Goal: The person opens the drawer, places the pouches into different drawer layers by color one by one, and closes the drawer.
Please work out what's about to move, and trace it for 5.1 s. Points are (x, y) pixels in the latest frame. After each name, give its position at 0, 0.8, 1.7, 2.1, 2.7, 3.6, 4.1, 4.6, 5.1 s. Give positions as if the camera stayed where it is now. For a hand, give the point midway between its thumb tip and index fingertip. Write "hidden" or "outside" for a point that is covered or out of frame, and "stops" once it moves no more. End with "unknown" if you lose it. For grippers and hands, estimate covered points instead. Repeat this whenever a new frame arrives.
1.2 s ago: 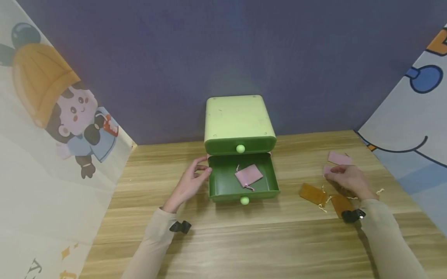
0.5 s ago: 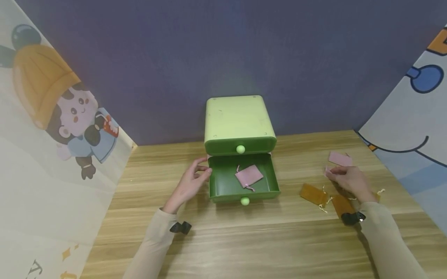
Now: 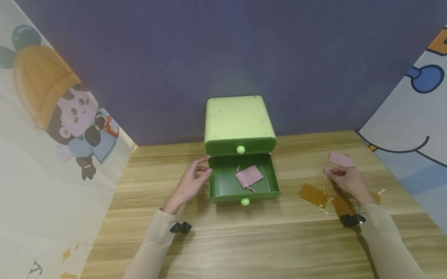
pink drawstring pouch: (328, 172) (324, 171) (315, 171) (311, 172) (306, 172) (298, 171) (293, 172) (287, 170) (282, 171)
right hand: (333, 174) (327, 171) (319, 172) (315, 173) (310, 173) (301, 174) (296, 174) (291, 173) (286, 174)

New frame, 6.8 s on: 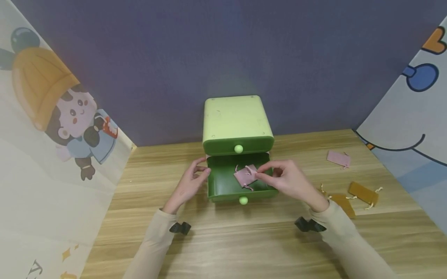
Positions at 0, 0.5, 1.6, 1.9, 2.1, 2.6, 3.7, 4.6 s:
pink drawstring pouch: (252, 173) (245, 177) (240, 183) stops
right hand: (259, 178) (253, 179) (248, 182) (248, 182) (249, 182) (256, 177) (275, 171) (288, 170)

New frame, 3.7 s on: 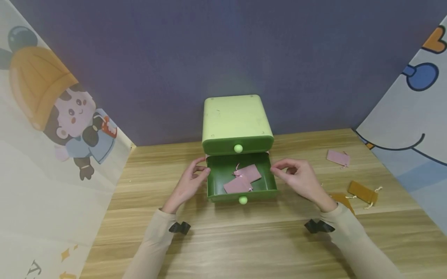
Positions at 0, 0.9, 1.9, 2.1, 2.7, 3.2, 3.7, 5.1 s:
right hand: (274, 171) (288, 169) (302, 164) (304, 163) (312, 163) (320, 162) (329, 160) (345, 162)

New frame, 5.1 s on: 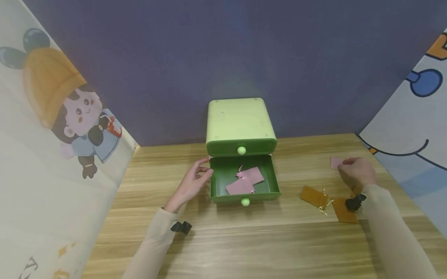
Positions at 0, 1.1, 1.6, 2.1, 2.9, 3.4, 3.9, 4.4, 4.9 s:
pink drawstring pouch: (338, 162) (338, 164) (336, 163) (334, 162) (327, 163) (319, 166) (312, 166) (309, 167) (304, 168)
right hand: (347, 166) (348, 166) (346, 162) (343, 162) (335, 163) (326, 164) (320, 166) (317, 166) (312, 167)

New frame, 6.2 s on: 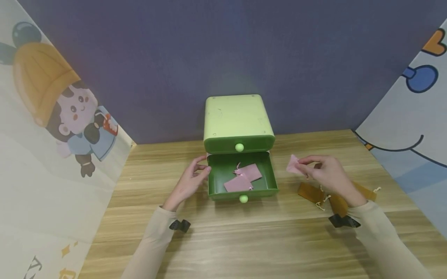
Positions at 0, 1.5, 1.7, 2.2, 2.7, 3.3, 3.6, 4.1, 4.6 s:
pink drawstring pouch: (294, 165) (271, 166) (267, 167) (258, 169) (251, 173) (244, 180) stops
right hand: (300, 166) (276, 168) (271, 168) (262, 170) (256, 172) (255, 172) (259, 170) (258, 195) (252, 207)

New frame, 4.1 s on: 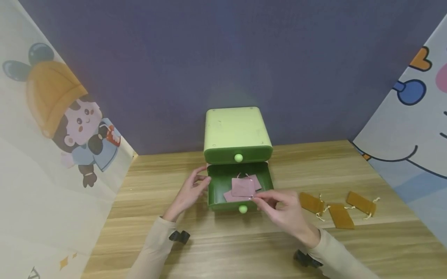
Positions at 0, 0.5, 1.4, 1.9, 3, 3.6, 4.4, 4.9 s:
green drawer with round knob: (242, 191) (242, 191) (242, 190) (242, 190) (241, 189) (242, 187) (241, 182) (240, 179)
right hand: (257, 203) (251, 215) (247, 217) (246, 216) (247, 214) (247, 210) (246, 204) (246, 200)

